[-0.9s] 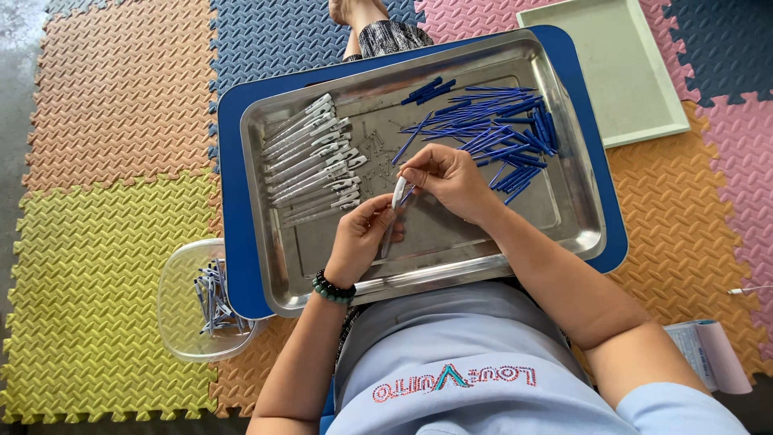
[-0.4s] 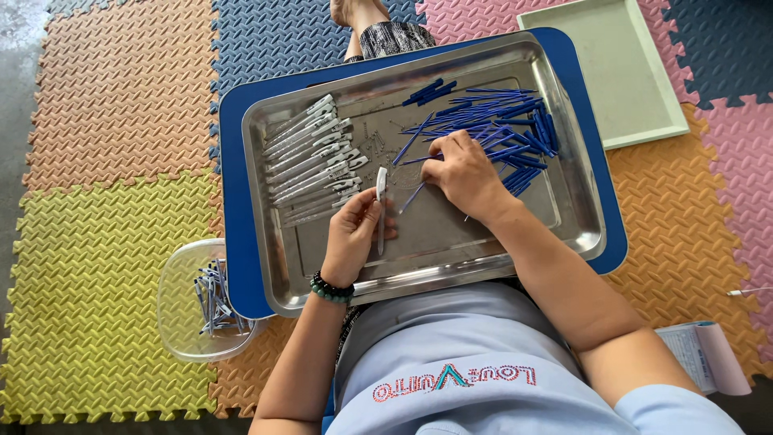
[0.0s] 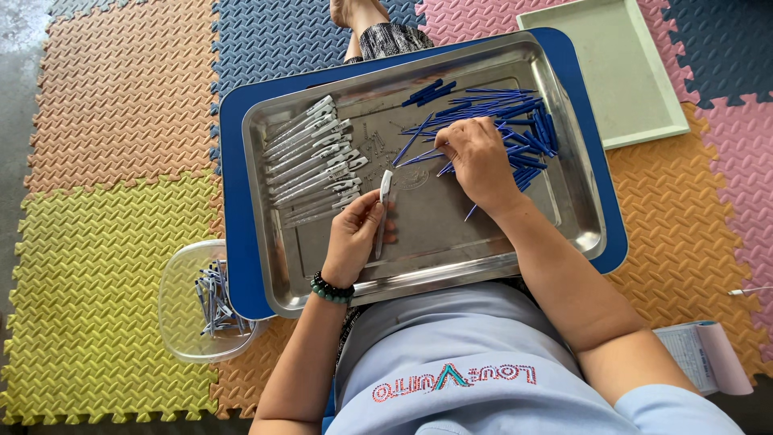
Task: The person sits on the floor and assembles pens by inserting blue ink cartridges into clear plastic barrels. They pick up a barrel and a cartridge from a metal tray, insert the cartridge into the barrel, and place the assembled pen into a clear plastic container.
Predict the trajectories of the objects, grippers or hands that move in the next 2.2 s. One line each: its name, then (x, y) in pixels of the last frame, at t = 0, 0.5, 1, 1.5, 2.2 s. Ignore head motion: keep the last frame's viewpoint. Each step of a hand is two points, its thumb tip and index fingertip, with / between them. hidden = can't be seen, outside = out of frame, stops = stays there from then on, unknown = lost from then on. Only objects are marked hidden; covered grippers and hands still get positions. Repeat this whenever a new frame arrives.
clear pen barrel with white clip: (382, 214) (390, 219) (393, 222) (396, 223) (384, 213)
blue ink cartridge: (432, 152) (433, 157) (435, 158) (426, 170) (387, 201)
left hand: (379, 205)/(384, 192) (389, 213)/(395, 199) (393, 217)/(399, 204) (397, 219)/(405, 206) (384, 209)/(389, 194)
right hand: (438, 144)/(435, 144) (441, 148)/(435, 146) (451, 134)/(459, 123) (439, 141)/(447, 111) (514, 184)/(513, 144)

